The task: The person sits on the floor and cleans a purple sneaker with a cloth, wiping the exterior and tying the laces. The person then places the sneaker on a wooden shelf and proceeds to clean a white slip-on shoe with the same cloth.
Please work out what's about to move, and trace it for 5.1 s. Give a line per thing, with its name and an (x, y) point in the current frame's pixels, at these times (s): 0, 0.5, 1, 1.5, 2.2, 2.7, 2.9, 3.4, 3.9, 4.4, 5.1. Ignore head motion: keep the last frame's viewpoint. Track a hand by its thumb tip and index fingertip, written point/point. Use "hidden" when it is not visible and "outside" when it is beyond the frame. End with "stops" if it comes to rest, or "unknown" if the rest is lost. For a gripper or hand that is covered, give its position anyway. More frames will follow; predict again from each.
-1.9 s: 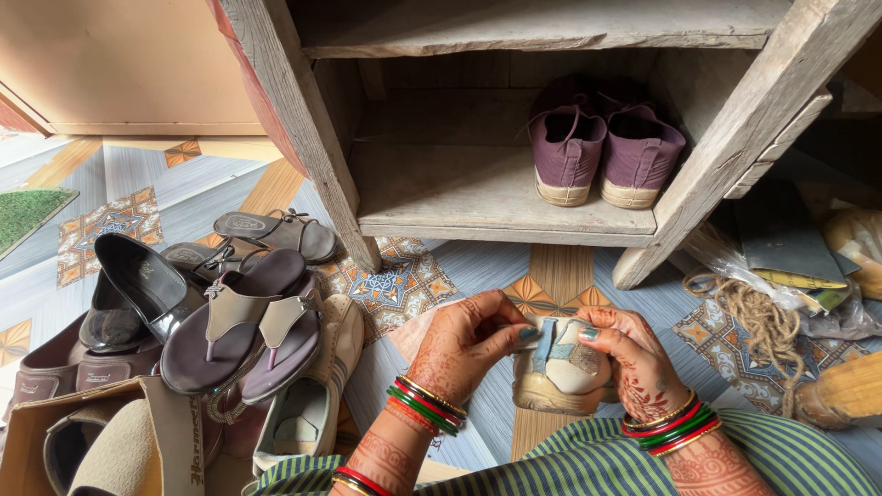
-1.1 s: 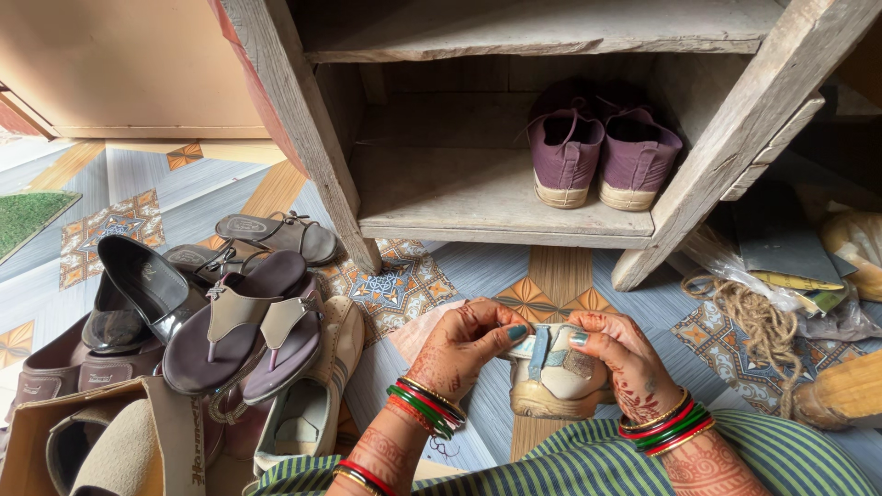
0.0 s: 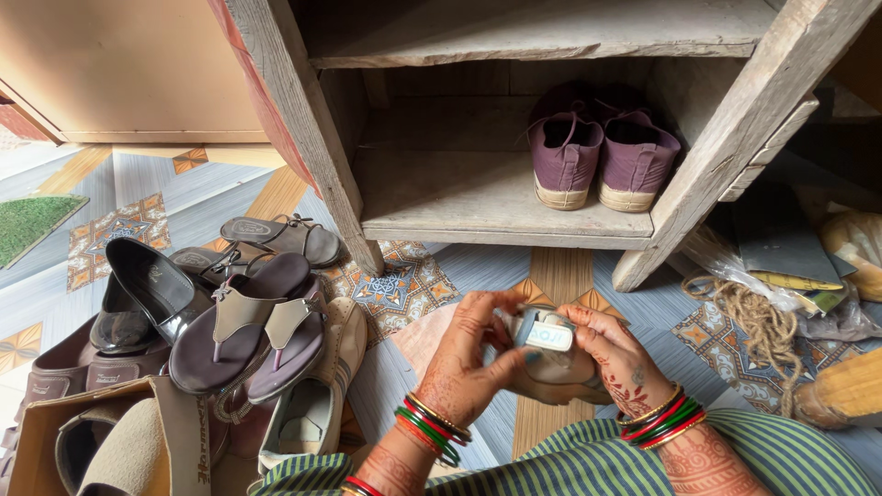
white slip-on shoe with blue stripes: (554, 358) (547, 367) (548, 364) (548, 362) (537, 362) (533, 358) (531, 357) (527, 337) (533, 349) (546, 356) (546, 356)
pink cloth: (420, 339) (420, 339) (420, 339) (420, 339) (420, 339) (420, 339) (420, 339) (431, 346) (438, 336) (517, 332) (510, 319)
left hand: (530, 360)/(523, 302) (552, 430)/(541, 313) (567, 413)/(536, 313) (566, 409)/(549, 303) (555, 404)/(538, 315) (532, 411)/(522, 312) (516, 410)/(527, 321) (456, 387)/(431, 323) (435, 346)/(423, 351) (520, 367)/(533, 326) (483, 317)/(494, 286)
right hand: (579, 329)/(558, 315) (556, 332)/(554, 323) (551, 343)/(561, 354) (565, 330)/(570, 350) (539, 338)/(563, 341) (554, 349)/(545, 315) (551, 361)/(549, 331) (560, 352)/(559, 303) (566, 380)/(559, 325) (538, 370)/(526, 316) (607, 326)/(560, 285)

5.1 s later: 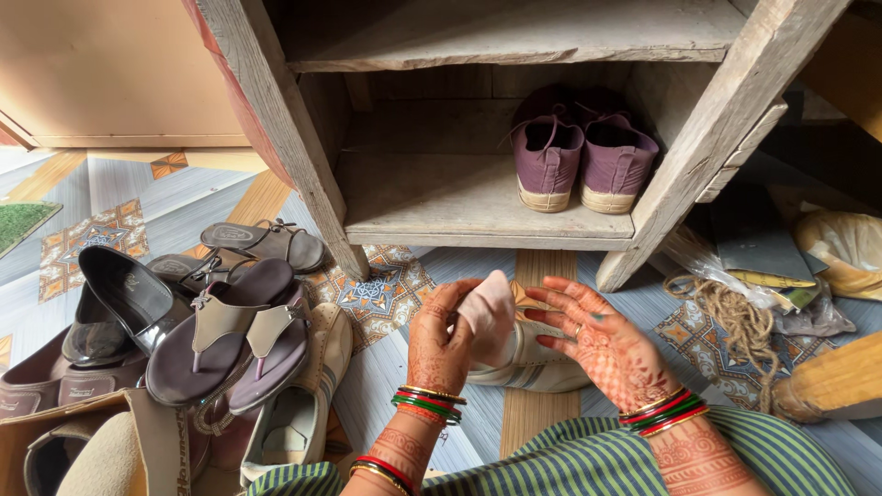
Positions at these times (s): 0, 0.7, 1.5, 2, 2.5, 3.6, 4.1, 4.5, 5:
white slip-on shoe with blue stripes: (529, 357) (529, 353) (478, 350) (490, 348) (482, 349) (491, 346) (506, 396) (506, 367) (490, 361)
pink cloth: (488, 317) (618, 286) (483, 330) (534, 311) (510, 326) (559, 329) (553, 314) (482, 361) (558, 323)
left hand: (466, 315)/(476, 285) (501, 379)/(497, 342) (477, 374)/(477, 358) (481, 382)/(476, 346) (486, 380)/(470, 355) (456, 384)/(465, 375) (478, 381)/(484, 372) (456, 357)/(459, 349) (456, 352)/(462, 348)
right hand: (586, 322)/(541, 283) (635, 286)/(621, 276) (500, 369)/(488, 334) (546, 335)/(543, 305) (516, 333)/(514, 313) (569, 317)/(569, 301) (559, 323)/(544, 316) (491, 392)/(472, 373) (572, 328)/(557, 321)

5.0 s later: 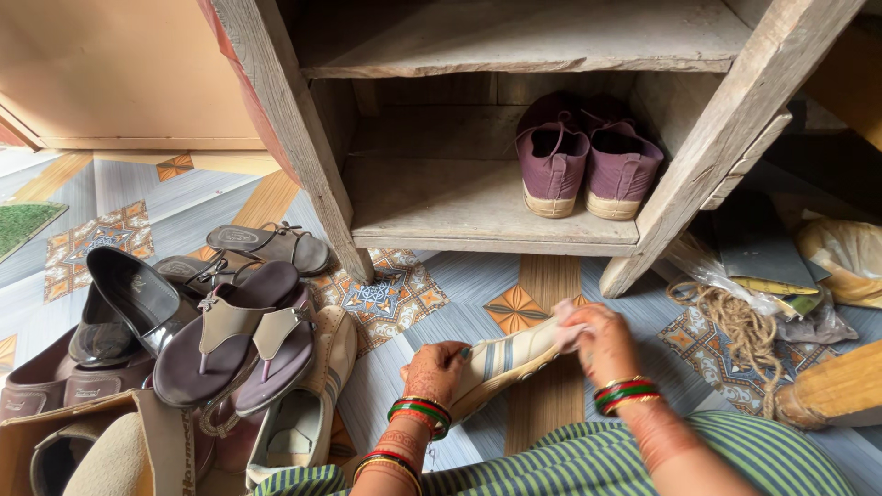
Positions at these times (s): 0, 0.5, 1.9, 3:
pink cloth: (568, 325) (545, 337) (516, 341) (547, 274)
right hand: (582, 331)/(567, 324) (562, 341)/(546, 342) (525, 366)/(506, 334) (572, 273)/(558, 255)

